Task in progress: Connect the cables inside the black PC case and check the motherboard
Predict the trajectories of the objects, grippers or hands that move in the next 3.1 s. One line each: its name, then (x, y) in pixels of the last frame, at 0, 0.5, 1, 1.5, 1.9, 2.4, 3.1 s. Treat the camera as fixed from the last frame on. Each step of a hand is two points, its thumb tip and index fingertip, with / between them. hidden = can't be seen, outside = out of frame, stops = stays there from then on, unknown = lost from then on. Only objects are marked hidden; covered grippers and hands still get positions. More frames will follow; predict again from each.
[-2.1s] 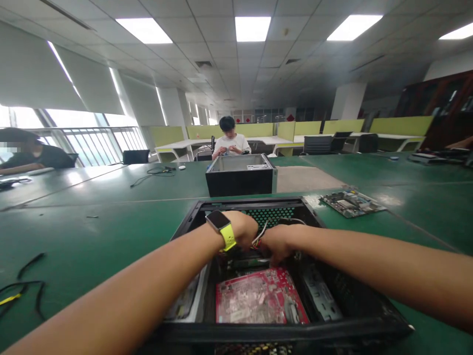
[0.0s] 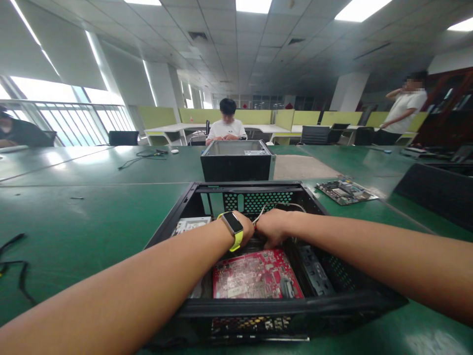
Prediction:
right hand: (268, 249)/(264, 237) (270, 242)/(268, 235) (270, 244)/(268, 235) (269, 248)/(265, 235) (270, 247)/(267, 235) (274, 243)/(269, 235) (269, 239)/(268, 233)

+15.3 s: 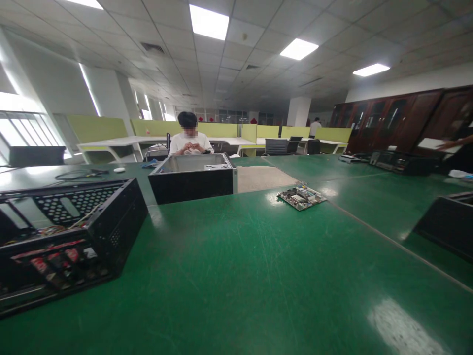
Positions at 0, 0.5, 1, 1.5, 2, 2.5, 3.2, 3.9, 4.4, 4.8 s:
black open PC case with red card: (63, 242) (63, 242) (63, 242) (63, 242) (63, 242) (63, 242) (63, 242) outside outside (233, 275)
loose motherboard: (302, 197) (302, 197) (302, 197) (302, 197) (301, 197) (281, 236) (229, 327) (256, 286) (277, 260) (295, 239)

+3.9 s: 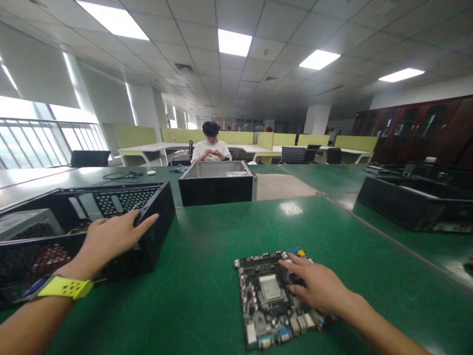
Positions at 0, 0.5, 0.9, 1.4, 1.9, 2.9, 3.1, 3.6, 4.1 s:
black open PC case with red card: (85, 240) (89, 241) (264, 280) stops
loose motherboard: (279, 296) (302, 272) (323, 252) (346, 229) stops
left hand: (152, 215)/(139, 215) (172, 228)/(169, 228) (296, 259)/(276, 257) (240, 270)/(242, 271) (245, 271)/(243, 264) (248, 273)/(245, 265) stops

